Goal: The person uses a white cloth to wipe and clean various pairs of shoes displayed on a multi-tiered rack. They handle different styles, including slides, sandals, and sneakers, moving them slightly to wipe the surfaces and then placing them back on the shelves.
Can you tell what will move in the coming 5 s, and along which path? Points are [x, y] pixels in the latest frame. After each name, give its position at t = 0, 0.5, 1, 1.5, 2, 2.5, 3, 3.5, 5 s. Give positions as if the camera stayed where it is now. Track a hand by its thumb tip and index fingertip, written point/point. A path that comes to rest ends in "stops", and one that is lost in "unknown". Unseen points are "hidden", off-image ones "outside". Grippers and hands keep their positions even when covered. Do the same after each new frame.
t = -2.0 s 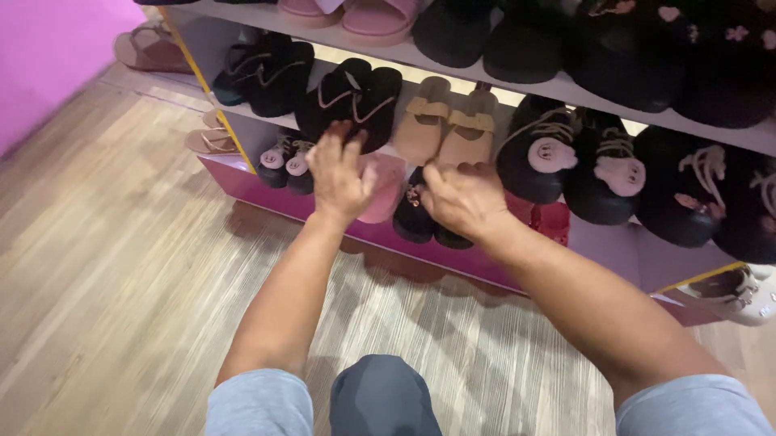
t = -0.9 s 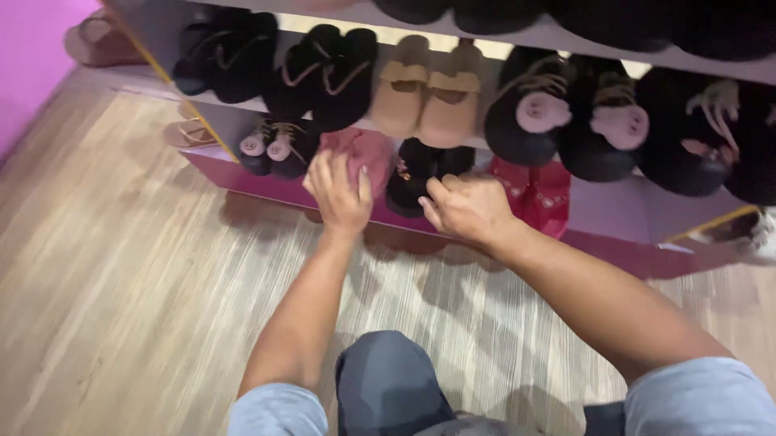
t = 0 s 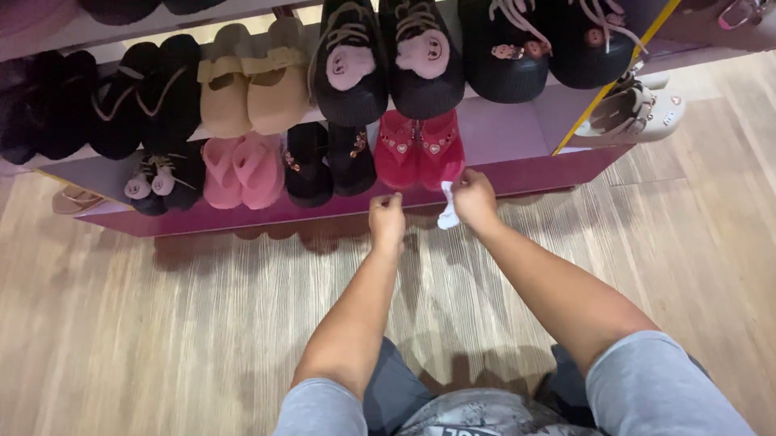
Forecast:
white cloth: [449, 208] [440, 208] [465, 198] [513, 193] [515, 194] [512, 192] [516, 189] [523, 190] [400, 211]
red flip-flop with charms: [396, 150] [402, 152] [423, 158] [475, 149] [478, 149] [481, 143] [474, 144] [482, 144] [493, 143]
red flip-flop with charms: [441, 149] [446, 152] [470, 149] [525, 145] [526, 145] [528, 144] [523, 139] [532, 141] [540, 137]
small black sandal with charms: [307, 165] [307, 165] [307, 165] [307, 165] [307, 165] [307, 165] [307, 165] [307, 165] [349, 168]
small black sandal with charms: [352, 159] [352, 159] [352, 159] [352, 159] [352, 159] [352, 159] [352, 159] [352, 159] [392, 157]
left hand: [399, 193]/[393, 195] [401, 185]/[397, 189] [425, 188]/[421, 193] [475, 179]/[470, 187] [478, 175]/[468, 182] [476, 174]/[472, 181] [473, 173]/[465, 176] [479, 175]/[467, 178] [358, 187]/[354, 194]
right hand: [448, 192]/[450, 194] [456, 188]/[454, 192] [478, 174]/[476, 182] [527, 169]/[526, 177] [528, 168]/[530, 179] [528, 161]/[530, 176] [531, 156]/[528, 167] [540, 157]/[538, 169] [392, 181]/[402, 187]

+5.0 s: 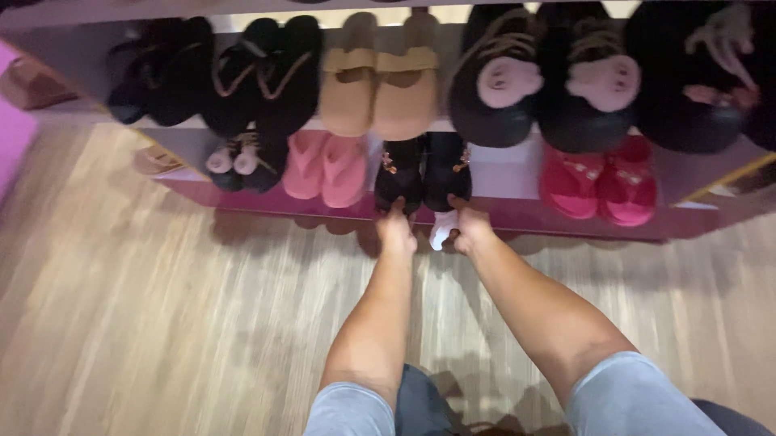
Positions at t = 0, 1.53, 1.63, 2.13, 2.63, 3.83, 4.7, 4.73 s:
white cloth: [443, 229] [478, 230] [477, 230] [465, 245] [368, 245] [366, 221] [374, 217] [374, 217]
small black sandal with charms: [399, 174] [438, 173] [439, 172] [440, 165] stops
small black sandal with charms: [446, 172] [489, 174] [488, 173] [490, 164] stops
light pink flip-flop: [304, 165] [304, 165] [304, 165] [304, 165] [304, 165] [324, 157] [332, 157] [332, 156]
light pink flip-flop: [344, 171] [344, 171] [344, 171] [344, 171] [344, 171] [367, 161] [376, 160] [377, 159]
left hand: [406, 197]/[399, 203] [442, 187]/[430, 190] [442, 187]/[428, 189] [412, 202]/[408, 206] [304, 209]/[302, 211] [331, 180]/[319, 181] stops
right hand: [441, 197]/[450, 204] [483, 194]/[487, 203] [484, 194]/[489, 202] [479, 205]/[476, 221] [363, 206]/[364, 224] [363, 188]/[370, 195] [371, 188]/[377, 193] [372, 188]/[378, 193]

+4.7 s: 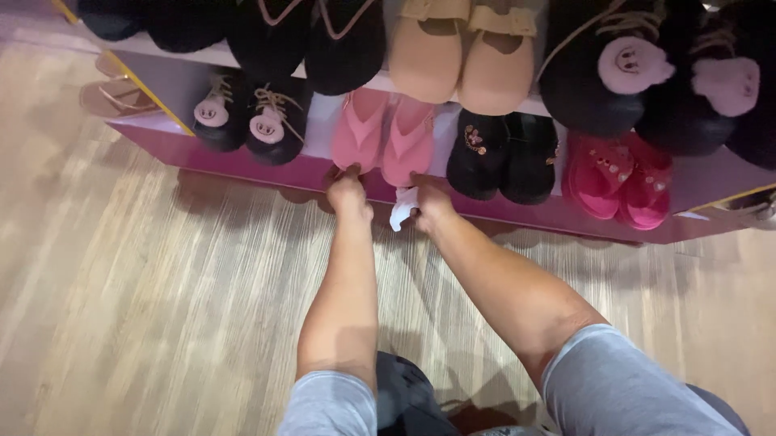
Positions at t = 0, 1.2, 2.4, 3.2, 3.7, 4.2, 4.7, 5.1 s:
white cloth: [403, 207] [381, 242] [294, 218] [315, 219] [345, 245] [395, 228] [571, 222] outside
small black lace-up shoe with pink patch: [217, 113] [217, 113] [216, 108] [218, 104] [235, 114] [235, 114] [235, 114] hidden
small black lace-up shoe with pink patch: [274, 122] [280, 129] [285, 124] [287, 123] [297, 127] [289, 126] [289, 126] hidden
left hand: [358, 160]/[341, 161] [281, 145]/[254, 149] [227, 124]/[198, 134] [244, 123]/[222, 142] [273, 149]/[278, 153] [377, 198]/[390, 197] [557, 219]/[556, 215] outside
right hand: [405, 174]/[410, 180] [375, 198]/[377, 215] [263, 187]/[272, 159] [284, 190]/[304, 196] [318, 209]/[327, 187] [384, 203]/[386, 197] [574, 224]/[579, 187] outside

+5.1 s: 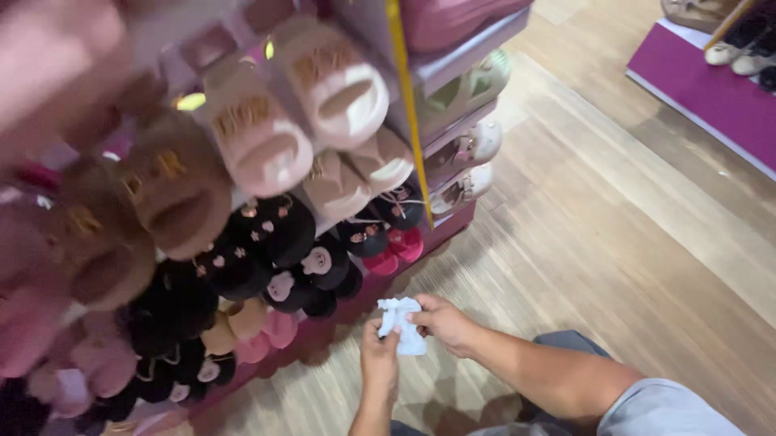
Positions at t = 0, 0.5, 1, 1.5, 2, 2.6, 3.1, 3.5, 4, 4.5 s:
white cloth: [403, 325] [470, 295] [566, 272] [585, 333] [730, 215] outside outside outside outside outside
left hand: [396, 328]/[389, 324] [461, 301]/[448, 299] [546, 282]/[531, 281] [570, 330]/[557, 331] [702, 218]/[679, 219] outside/[763, 47] outside outside outside [508, 30]/[505, 40]
right hand: [405, 319]/[410, 317] [463, 278]/[474, 284] [567, 251]/[578, 258] [582, 313]/[593, 323] [752, 195]/[750, 199] outside outside outside outside outside

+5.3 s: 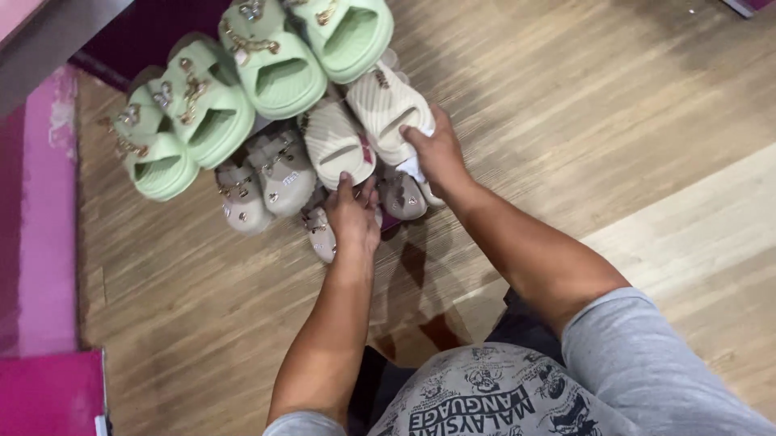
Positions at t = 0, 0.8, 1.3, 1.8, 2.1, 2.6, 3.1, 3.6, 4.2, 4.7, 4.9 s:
white cloth: [415, 163] [404, 214] [304, 247] [300, 250] [299, 253] [302, 245] [395, 260] [396, 278] [403, 266] [448, 217] [446, 224]
beige clog with gold chain: [241, 196] [241, 196] [250, 208] [253, 215] [248, 220] [250, 210] stops
beige clog with gold chain: [283, 172] [283, 172] [289, 184] stops
left hand: [343, 173]/[344, 184] [335, 200]/[346, 202] [237, 240]/[250, 240] [252, 236]/[247, 237] [250, 237]/[249, 238] [255, 233]/[263, 235] [337, 266]/[341, 272] [337, 255]/[341, 258] [364, 247]/[369, 251] [408, 225]/[410, 226] [407, 221]/[408, 224]
right hand: [396, 126]/[427, 105] [397, 175]/[401, 174] [287, 215]/[306, 216] [280, 224]/[287, 227] [272, 226]/[289, 226] [273, 213]/[292, 209] [388, 235]/[391, 237] [387, 259]/[387, 264] [397, 247]/[396, 248] [440, 198]/[464, 189] [440, 205]/[462, 192]

